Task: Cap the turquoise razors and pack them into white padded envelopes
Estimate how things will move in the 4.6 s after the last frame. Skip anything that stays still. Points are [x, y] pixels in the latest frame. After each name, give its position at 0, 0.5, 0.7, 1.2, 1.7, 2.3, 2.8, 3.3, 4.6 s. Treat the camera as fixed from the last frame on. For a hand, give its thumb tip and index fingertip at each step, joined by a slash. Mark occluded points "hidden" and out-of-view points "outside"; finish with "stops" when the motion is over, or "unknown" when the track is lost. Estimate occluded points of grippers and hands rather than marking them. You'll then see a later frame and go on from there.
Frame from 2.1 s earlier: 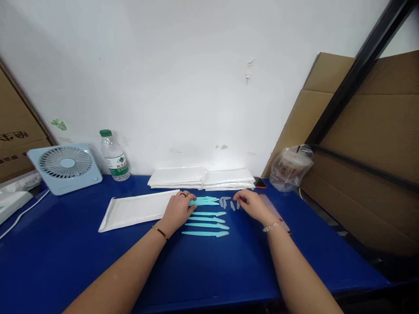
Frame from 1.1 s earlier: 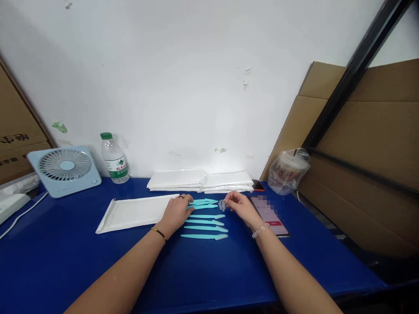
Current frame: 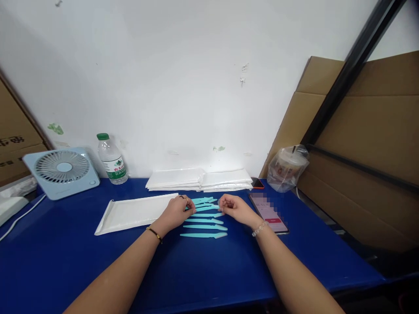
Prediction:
turquoise razor: hidden hidden hidden [201, 203] [204, 203] [204, 203] [205, 202] [205, 202] [204, 214]
right hand: [220, 209]/[222, 208] [237, 204]/[240, 204] [235, 205]/[236, 206] [223, 200]/[221, 200] [219, 197]/[220, 204] [220, 196]/[221, 202] [224, 193]/[223, 198] [225, 193]/[224, 198] [225, 198]/[224, 197]

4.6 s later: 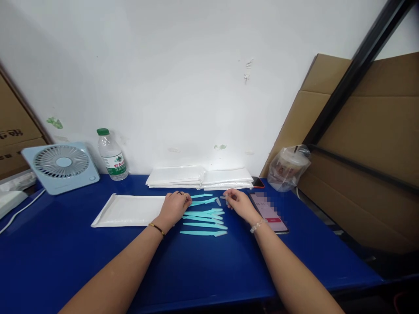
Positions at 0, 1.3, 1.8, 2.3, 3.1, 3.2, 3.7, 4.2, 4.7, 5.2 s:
clear plastic razor cap: hidden hidden [230, 210] [230, 210] [230, 210] [230, 210] [230, 210] [230, 210] [227, 198] [221, 199]
right hand: [226, 197]/[224, 196] [222, 205]/[217, 204] [224, 189]/[224, 188] [217, 195]/[218, 195] [226, 193]/[226, 190] [225, 193]/[226, 191] [223, 192]/[223, 196] [226, 200]/[226, 201] [228, 201]/[229, 201] [222, 199]/[222, 201]

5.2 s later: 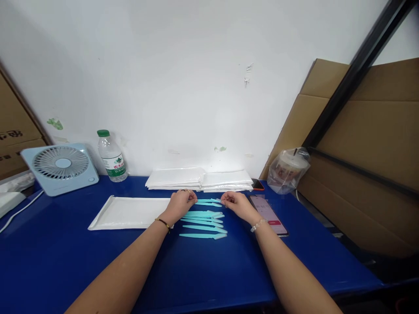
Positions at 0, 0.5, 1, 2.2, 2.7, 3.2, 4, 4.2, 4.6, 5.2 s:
white padded envelope: [132, 213] [132, 213] [132, 213] [145, 230] [142, 256] [147, 241] [153, 233] [158, 232] [161, 234] [161, 236]
bunch of turquoise razors: [204, 222] [207, 220] [208, 227] [218, 203] [216, 206] [206, 217] [214, 212] [209, 214] [206, 220] [207, 225]
left hand: [195, 199]/[195, 201] [203, 238]/[205, 203] [202, 234]/[203, 226] [175, 211]/[162, 200] [159, 257]/[174, 232] [179, 244]/[176, 209] [181, 231]/[185, 211] [184, 232]/[189, 212] [186, 238]/[193, 217] [191, 240]/[198, 214]
right hand: [222, 201]/[222, 203] [214, 228]/[211, 201] [215, 234]/[211, 224] [223, 210]/[225, 210] [223, 212]/[224, 210] [210, 229]/[212, 227] [227, 216]/[224, 213] [226, 214]/[221, 213] [216, 220]/[213, 218] [213, 231]/[203, 217]

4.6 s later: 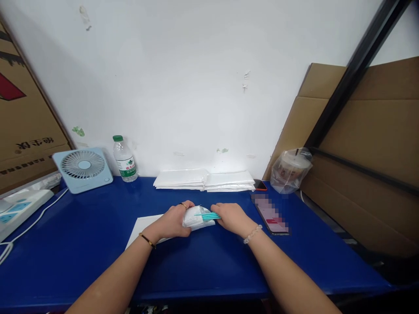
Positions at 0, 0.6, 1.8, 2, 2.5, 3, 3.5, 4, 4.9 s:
white padded envelope: [167, 227] [167, 228] [173, 229] [174, 231] [181, 227] [207, 182] [219, 204] [206, 200] [226, 174]
bunch of turquoise razors: [209, 216] [209, 221] [212, 218] [215, 212] [215, 196] hidden hidden hidden hidden
left hand: [189, 231]/[196, 213] [195, 233]/[201, 211] [207, 204]/[206, 207] [207, 196]/[205, 200] [202, 181]/[202, 185] [191, 153]/[190, 153] [214, 191]/[214, 184] [210, 199]/[222, 205] [185, 186]/[190, 187]
right hand: [218, 216]/[215, 215] [215, 226]/[205, 214] [222, 224]/[223, 218] [223, 216]/[225, 209] [222, 199]/[222, 184] [236, 165]/[230, 169] [240, 170]/[232, 171] [234, 170]/[232, 175] [203, 183]/[197, 174]

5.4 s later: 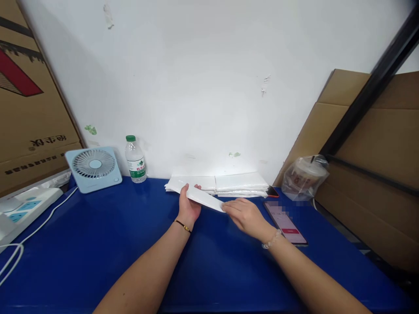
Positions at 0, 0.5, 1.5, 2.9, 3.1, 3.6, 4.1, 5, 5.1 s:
white padded envelope: [199, 196] [205, 192] [176, 202] [169, 207] stops
bunch of turquoise razors: hidden hidden [218, 232] [231, 237] stops
turquoise razor: hidden hidden hidden [224, 223] [227, 219] [222, 206] stops
turquoise razor: hidden hidden hidden hidden hidden hidden [216, 222] [223, 207] [223, 207]
left hand: [189, 184]/[194, 185] [207, 186]/[199, 176] [199, 208]/[198, 187] [219, 226]/[217, 222] [222, 220]/[218, 220] [217, 208]/[214, 203] [210, 223]/[212, 226] [222, 226]/[219, 222] [221, 226]/[219, 226]
right hand: [230, 213]/[218, 210] [222, 231]/[221, 199] [226, 237]/[219, 215] [238, 217]/[238, 218] [236, 220]/[236, 221] [245, 209]/[244, 208] [229, 219]/[226, 216] [231, 225]/[232, 223] [231, 224]/[233, 224]

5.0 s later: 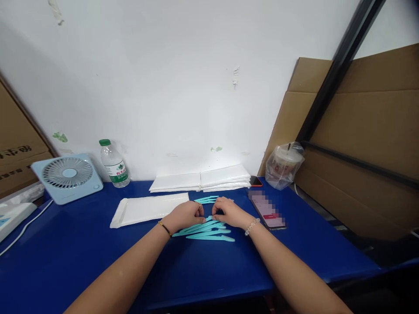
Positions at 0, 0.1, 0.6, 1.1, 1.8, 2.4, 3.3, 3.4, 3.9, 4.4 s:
turquoise razor: [205, 220] [206, 219] [212, 204] [213, 201] [206, 201] hidden hidden hidden hidden hidden
turquoise razor: hidden hidden hidden hidden [210, 222] [212, 210] [208, 203] hidden hidden hidden
turquoise razor: hidden hidden hidden hidden hidden hidden [213, 215] [213, 209] [209, 204] hidden
turquoise razor: hidden hidden hidden hidden hidden hidden [203, 224] [203, 224] [203, 224] [207, 205]
left hand: [204, 220]/[202, 217] [203, 221]/[202, 221] [206, 203]/[207, 206] [207, 201]/[207, 204] [204, 222]/[204, 223] [205, 207]/[204, 210] [209, 215]/[207, 218] [205, 208]/[203, 211] [208, 216]/[204, 214] [199, 202]/[199, 205]
right hand: [214, 218]/[215, 216] [214, 218]/[216, 217] [227, 203]/[227, 204] [228, 203]/[228, 204] [222, 214]/[222, 215] [224, 211]/[225, 212] [223, 217]/[226, 216] [226, 210]/[229, 210] [218, 221]/[219, 217] [230, 204]/[231, 205]

